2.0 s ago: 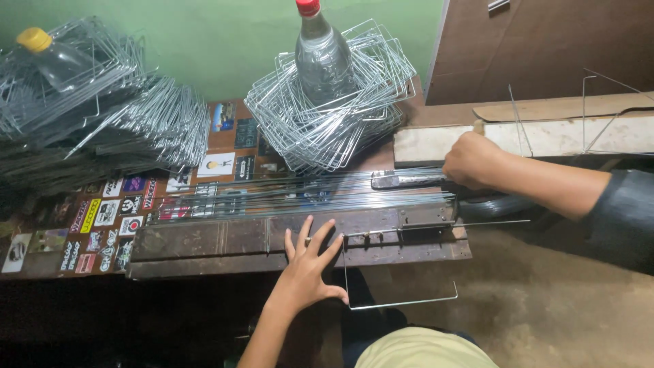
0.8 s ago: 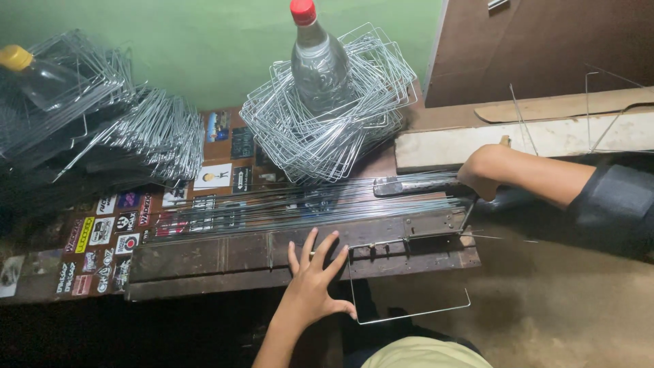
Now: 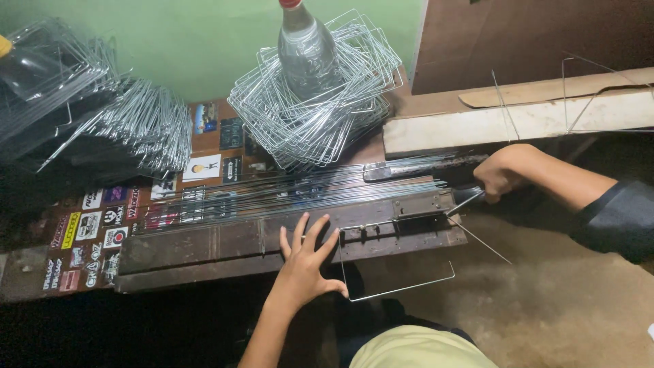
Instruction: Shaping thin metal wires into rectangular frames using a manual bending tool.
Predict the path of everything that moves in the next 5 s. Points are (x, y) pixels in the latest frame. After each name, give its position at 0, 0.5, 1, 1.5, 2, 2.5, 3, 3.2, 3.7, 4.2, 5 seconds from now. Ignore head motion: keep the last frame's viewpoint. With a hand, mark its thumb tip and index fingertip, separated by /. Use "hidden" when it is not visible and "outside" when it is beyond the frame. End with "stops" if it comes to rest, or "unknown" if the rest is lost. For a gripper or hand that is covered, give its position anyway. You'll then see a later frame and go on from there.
rectangular bent wire frame: (399, 256) (401, 256) (400, 254) (397, 253) (399, 257) (404, 268) (412, 267) (423, 274) (438, 284) (429, 273) (427, 268)
bending tool with tan handle: (493, 188) (498, 202) (499, 217) (496, 227) (497, 217) (475, 250) (508, 242) (510, 265) (508, 269) (484, 226) (471, 204)
left hand: (348, 299)/(338, 234) (350, 297)/(339, 235) (349, 298)/(341, 234) (350, 296)/(342, 235) (347, 302)/(344, 242) (348, 305)/(344, 250) (318, 284)/(322, 255) (352, 292)/(345, 257) (381, 276)/(384, 265) (386, 287)/(383, 259) (391, 289)/(381, 248)
right hand: (499, 202)/(508, 194) (501, 217)/(517, 213) (496, 230)/(514, 234) (491, 239)/(511, 246) (494, 225)/(505, 223) (459, 266)/(472, 272) (480, 250)/(481, 260) (478, 277)/(490, 290) (481, 291)/(482, 291) (466, 236)/(461, 223) (456, 208)/(455, 204)

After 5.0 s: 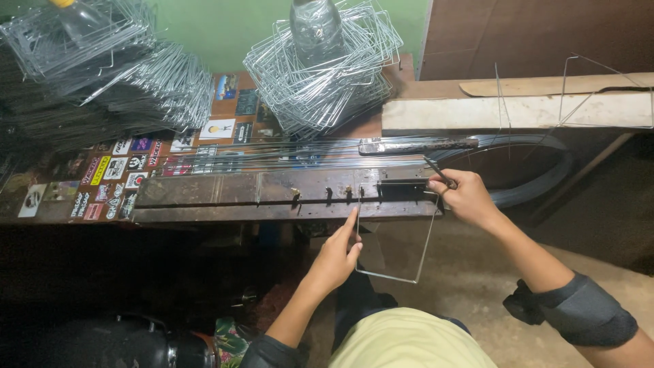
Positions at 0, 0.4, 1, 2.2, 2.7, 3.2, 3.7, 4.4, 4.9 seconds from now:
bending tool with tan handle: (448, 181) (444, 180) (445, 180) (446, 196) (438, 196) (444, 191) stops
left hand: (360, 246)/(354, 206) (357, 214)/(354, 189) (360, 211)/(356, 187) (367, 218)/(359, 190) (362, 216)/(358, 190) stops
right hand: (433, 183)/(433, 181) (430, 182)/(432, 183) (429, 182)/(430, 180) (425, 206)/(427, 191) (416, 203)/(435, 188) (430, 188)/(431, 185) (431, 186)/(435, 184) (431, 188)/(436, 184) (435, 193)/(441, 180)

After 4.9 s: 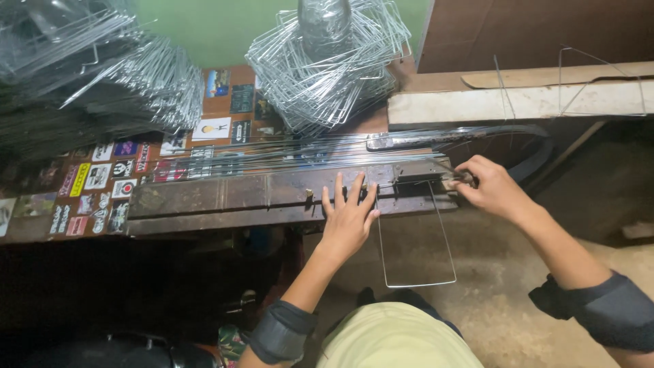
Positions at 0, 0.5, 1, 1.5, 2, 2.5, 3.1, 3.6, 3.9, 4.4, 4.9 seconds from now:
bending tool with tan handle: (463, 177) (510, 154) (474, 138) (444, 131) (465, 148) (487, 164) (492, 199) (492, 197) (486, 209) (463, 228) (485, 217)
left hand: (377, 213)/(374, 186) (378, 215)/(375, 187) (379, 216)/(377, 188) (380, 217)/(378, 189) (380, 217)/(380, 188) (382, 216)/(380, 188) (382, 219)/(379, 189) (379, 222)/(377, 191) (379, 218)/(376, 188) (377, 216)/(370, 193) (379, 211)/(370, 216)
right hand: (454, 183)/(458, 171) (506, 156)/(523, 153) (473, 147)/(485, 136) (446, 135)/(447, 135) (475, 152)/(479, 148) (491, 177)/(500, 171) (489, 213)/(508, 216) (489, 204)/(500, 207) (476, 215)/(476, 221) (444, 237)/(439, 241) (458, 227)/(447, 227)

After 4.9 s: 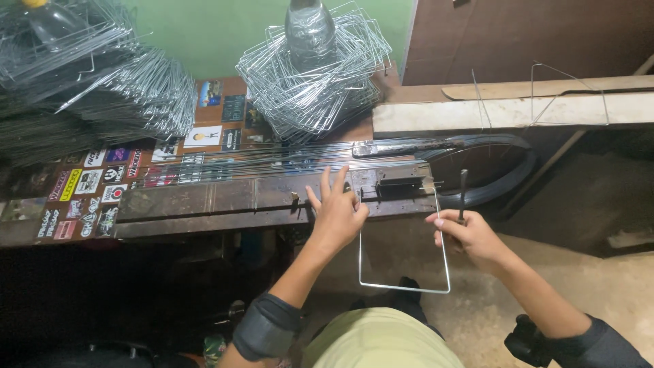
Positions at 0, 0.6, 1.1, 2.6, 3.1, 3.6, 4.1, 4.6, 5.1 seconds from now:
rectangular bent wire frame: (402, 237) (406, 225) (407, 209) (310, 228) (352, 220) (392, 223) (397, 230) (396, 210) (397, 223)
bending tool with tan handle: (462, 213) (472, 201) (477, 202) (368, 179) (376, 174) stops
left hand: (362, 208)/(353, 213) (363, 201)/(356, 210) (365, 181)/(368, 179) (252, 233)/(257, 215) (293, 210)/(299, 194) (339, 200)/(350, 176) (340, 213)/(362, 192) (337, 191)/(348, 167) (346, 194)/(357, 177)
right hand: (437, 222)/(428, 224) (446, 208)/(435, 209) (451, 203)/(437, 203) (370, 186)/(364, 166) (409, 212)/(400, 189) (434, 229)/(423, 205) (451, 237)/(426, 208) (449, 216)/(442, 190) (443, 218)/(428, 210)

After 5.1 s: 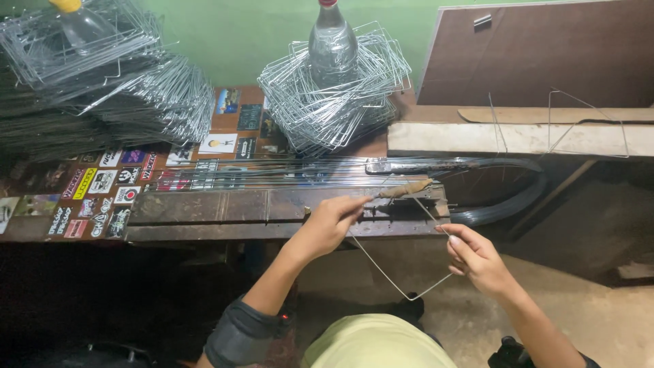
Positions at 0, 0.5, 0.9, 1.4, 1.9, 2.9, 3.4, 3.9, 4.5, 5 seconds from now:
rectangular bent wire frame: (407, 244) (405, 260) (402, 226) (385, 224) (378, 214) (393, 237) (389, 246) (393, 243) (398, 240) (389, 215)
left hand: (358, 213)/(370, 197) (364, 232)/(381, 210) (356, 206)/(344, 173) (333, 194)/(341, 206) (303, 195)/(314, 201) (349, 200)/(354, 209) (357, 223)/(360, 221) (341, 196)/(344, 204) (353, 205)/(359, 211) (333, 192)/(344, 198)
right hand: (453, 242)/(437, 232) (436, 251)/(423, 247) (450, 236)/(437, 231) (435, 242)/(426, 240) (440, 236)/(434, 234) (437, 237)/(426, 240) (427, 238)/(420, 244) (437, 244)/(426, 246) (436, 240)/(423, 238) (457, 225)/(449, 207)

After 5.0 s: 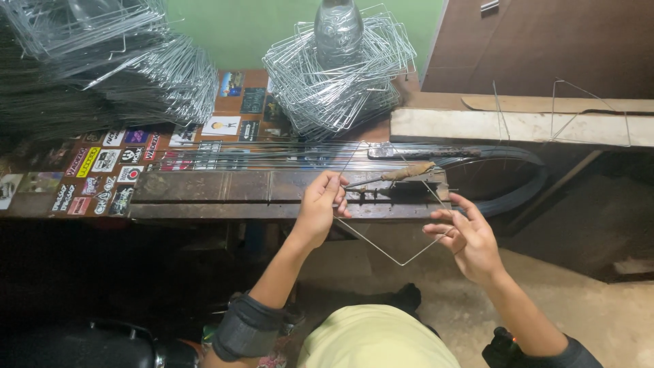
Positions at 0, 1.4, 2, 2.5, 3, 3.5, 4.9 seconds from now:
rectangular bent wire frame: (390, 202) (399, 252) (397, 227) (408, 202) (395, 211) (394, 198) (405, 219)
left hand: (336, 178)/(346, 184) (363, 228)/(380, 216) (348, 198)/(360, 182) (346, 191)/(346, 174) (354, 190)/(355, 166) (338, 180)/(338, 165) (380, 220)/(390, 185)
right hand: (457, 213)/(450, 196) (425, 238)/(409, 230) (441, 229)/(429, 216) (455, 215)/(445, 202) (435, 218)/(424, 205) (442, 216)/(432, 199) (411, 223)/(401, 217)

